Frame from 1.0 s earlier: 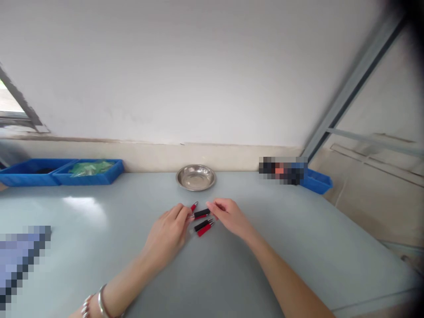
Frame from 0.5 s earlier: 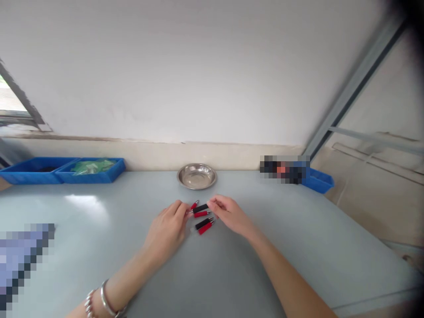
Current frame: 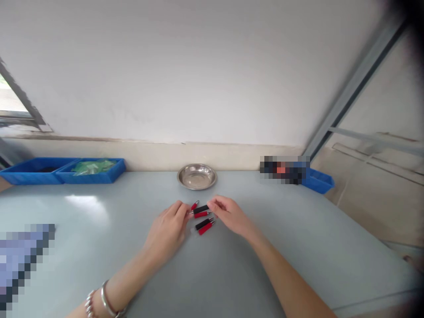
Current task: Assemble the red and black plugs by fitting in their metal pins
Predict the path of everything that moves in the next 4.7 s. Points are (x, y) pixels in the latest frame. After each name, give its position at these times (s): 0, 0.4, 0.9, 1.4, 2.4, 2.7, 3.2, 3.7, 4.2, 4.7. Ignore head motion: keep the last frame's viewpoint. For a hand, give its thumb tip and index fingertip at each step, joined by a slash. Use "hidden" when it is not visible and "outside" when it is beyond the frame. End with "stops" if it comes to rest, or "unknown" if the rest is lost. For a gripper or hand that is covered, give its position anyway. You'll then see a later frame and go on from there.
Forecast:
black plug with clear barrel: (201, 209) (201, 210) (201, 211) (201, 210) (201, 211) (201, 212) (201, 208) (202, 209) (200, 210) (200, 219)
left hand: (188, 212)/(190, 217) (189, 213)/(191, 217) (189, 213)/(191, 217) (189, 213)/(190, 217) (189, 213)/(190, 218) (189, 214)/(190, 219) (192, 213)/(192, 215) (192, 213)/(192, 219) (192, 216)/(191, 221) (191, 220)/(190, 223)

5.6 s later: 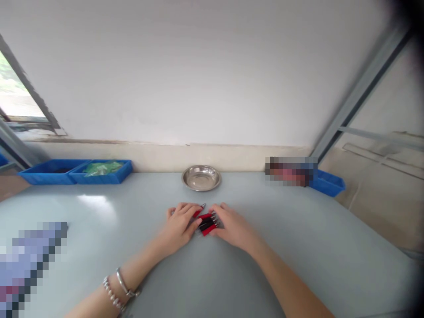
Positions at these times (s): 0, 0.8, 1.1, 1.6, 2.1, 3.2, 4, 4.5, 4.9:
small metal tip: (203, 206) (207, 209) (206, 206) (210, 202) (213, 206) hidden (212, 206) (213, 204) hidden
left hand: (200, 219)/(204, 211) (190, 214)/(192, 215) (188, 211)/(188, 215) (191, 209)/(192, 213) (195, 213)/(195, 216) (196, 214)/(197, 220) stops
right hand: (213, 232)/(209, 218) (212, 232)/(208, 216) (212, 231)/(208, 216) (208, 220)/(211, 213) (213, 204)/(215, 213) (213, 200)/(220, 218) (212, 205)/(216, 214) (212, 204)/(214, 211) (213, 202)/(219, 215)

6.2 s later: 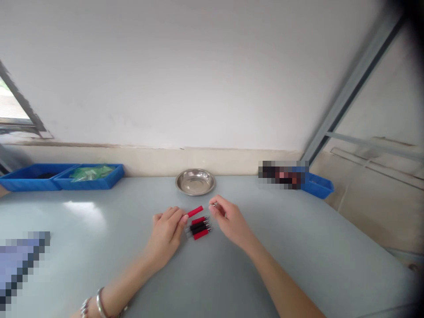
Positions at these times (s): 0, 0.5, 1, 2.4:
left hand: (187, 216)/(186, 227) (182, 218)/(181, 223) (185, 220)/(185, 221) (200, 243)/(198, 243)
right hand: (212, 207)/(211, 212) (229, 217)/(229, 220) (211, 229)/(208, 232) (214, 235)/(211, 235)

